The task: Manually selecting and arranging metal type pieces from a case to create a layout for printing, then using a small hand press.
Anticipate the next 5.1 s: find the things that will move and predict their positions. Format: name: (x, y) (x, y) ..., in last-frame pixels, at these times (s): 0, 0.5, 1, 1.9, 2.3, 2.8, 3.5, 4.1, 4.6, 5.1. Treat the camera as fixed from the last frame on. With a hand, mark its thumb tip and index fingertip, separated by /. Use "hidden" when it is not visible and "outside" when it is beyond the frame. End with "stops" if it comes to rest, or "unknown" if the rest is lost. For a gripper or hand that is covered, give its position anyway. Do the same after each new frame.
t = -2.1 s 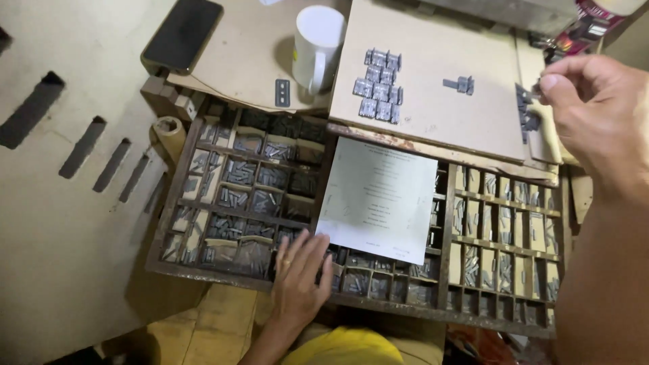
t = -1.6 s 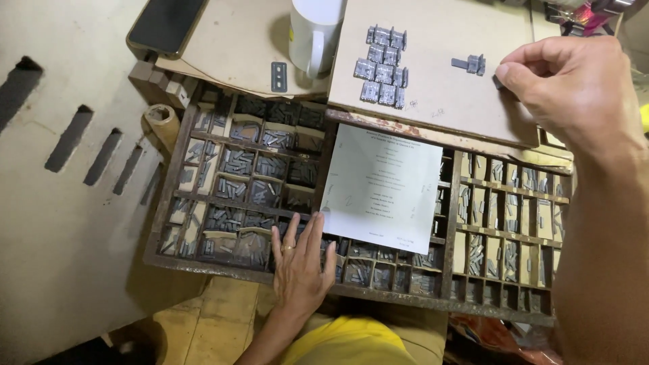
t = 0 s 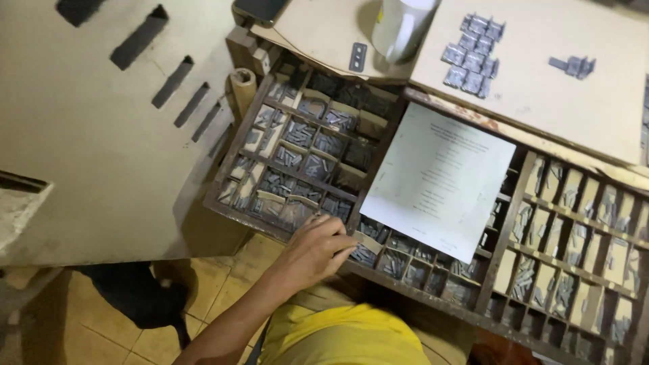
small row of metal type pieces: hidden hidden hidden hidden (365, 244) (391, 262) (436, 292) (443, 292) (446, 291) (448, 290)
left hand: (350, 248)/(355, 247) (367, 243)/(360, 243) (355, 235)/(357, 246) (360, 237)/(356, 241) (355, 244)/(357, 242) (356, 246)/(360, 242) (421, 295)/(439, 278) (427, 297)/(444, 280) (415, 280)/(436, 269) (419, 280)/(437, 267)

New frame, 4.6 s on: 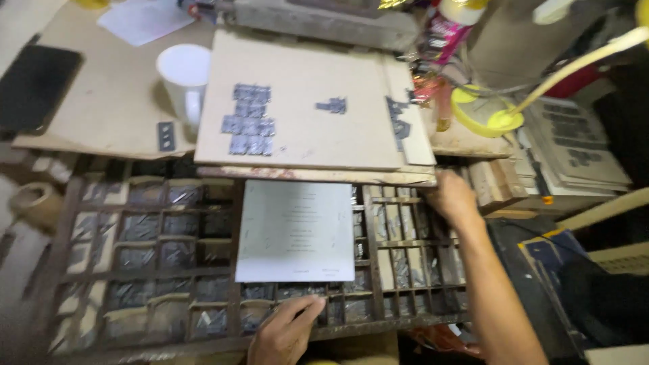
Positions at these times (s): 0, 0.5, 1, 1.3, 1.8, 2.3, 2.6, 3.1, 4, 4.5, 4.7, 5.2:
small row of metal type pieces: (339, 315) (342, 313) (344, 311) (340, 309) hidden hidden hidden hidden (378, 285) (370, 295) (358, 299) (361, 312)
left hand: (312, 317)/(324, 298) (315, 317)/(320, 299) (331, 320)/(339, 308) (331, 319)/(336, 307) (328, 324)/(334, 311) (323, 326)/(334, 309) (324, 324)/(334, 308) (322, 323)/(334, 309) (371, 300)/(369, 282) (368, 305)/(363, 278) (355, 302)/(351, 280) (347, 316)/(356, 304)
right hand: (430, 194)/(430, 182) (405, 229)/(405, 231) (350, 317)/(347, 300) (346, 325)/(343, 292) (430, 269)/(427, 262) (399, 233)/(395, 224) (399, 228)/(398, 232) (407, 234)/(396, 219) (391, 284)/(390, 270) (382, 301)/(376, 290) (386, 298)/(380, 293) (366, 310)/(361, 304)

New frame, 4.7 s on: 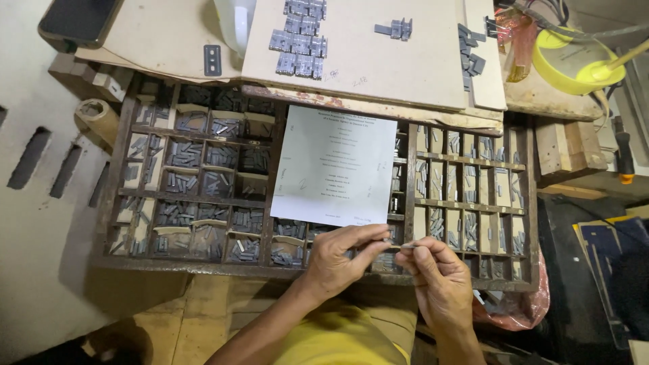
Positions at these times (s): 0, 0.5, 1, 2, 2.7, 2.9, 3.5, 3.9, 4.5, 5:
small row of metal type pieces: (391, 246) (391, 260) hidden hidden hidden hidden hidden hidden hidden hidden
left hand: (388, 249)/(386, 227) (377, 262)/(390, 250) (360, 268)/(370, 253) (381, 271)/(393, 257) (387, 268)/(396, 262) (360, 263)/(370, 252) (360, 262)/(366, 253) (357, 261)/(367, 254) (358, 260)/(367, 249) (359, 265)/(363, 244)
right hand: (419, 252)/(414, 246) (397, 261)/(392, 255) (474, 259)/(470, 244) (472, 260)/(468, 250) (402, 267)/(386, 258) (432, 213)/(424, 203) (431, 198)/(433, 193) (440, 204)/(445, 198) (447, 207)/(445, 198) (479, 186)/(477, 182)

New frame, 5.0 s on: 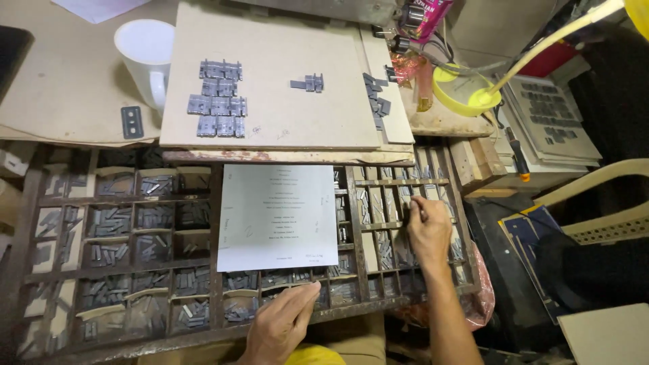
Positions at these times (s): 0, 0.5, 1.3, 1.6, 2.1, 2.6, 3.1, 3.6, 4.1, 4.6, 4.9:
small row of metal type pieces: hidden hidden (364, 295) (353, 296) (347, 304) hidden hidden hidden (327, 304) (333, 299) (326, 306)
left hand: (316, 306)/(316, 284) (316, 301)/(318, 288) (358, 304)/(360, 281) (355, 303)/(350, 273) (341, 301)/(347, 291) (316, 308)/(320, 293) (319, 308)/(323, 296) (320, 306)/(321, 291) (328, 312)/(325, 292) (329, 313)/(321, 285) (329, 313)/(323, 287)
right hand: (414, 205)/(412, 201) (411, 233)/(408, 225) (375, 304)/(375, 269) (373, 306)/(371, 275) (361, 319)/(353, 300) (377, 272)/(371, 256) (381, 278)/(377, 276) (364, 294)/(359, 287) (364, 298)/(356, 292) (347, 310)/(338, 287) (342, 313)/(333, 303)

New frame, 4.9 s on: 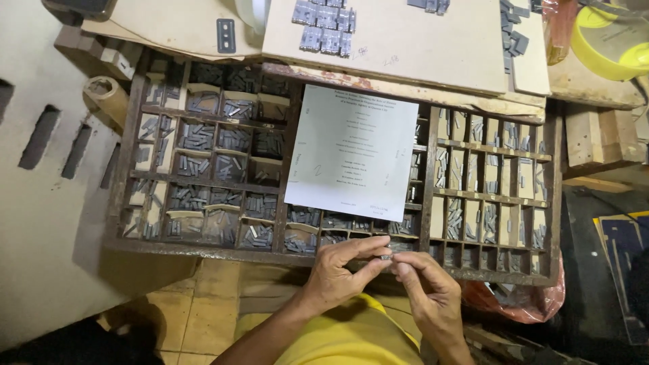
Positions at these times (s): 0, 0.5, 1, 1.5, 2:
left hand: (389, 265)/(388, 239) (386, 269)/(389, 247) (389, 270)/(393, 252) (386, 266)/(387, 250) (386, 270)/(387, 249)

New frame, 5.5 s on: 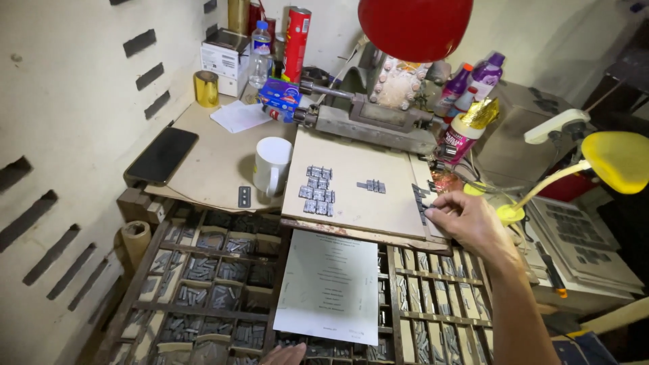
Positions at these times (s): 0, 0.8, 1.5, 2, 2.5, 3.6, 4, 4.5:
small dark metal spacer: (427, 208) (384, 186) hidden hidden hidden (383, 185) stops
right hand: (429, 214)/(432, 214) (386, 183)/(382, 187) (405, 183)/(403, 164) unknown

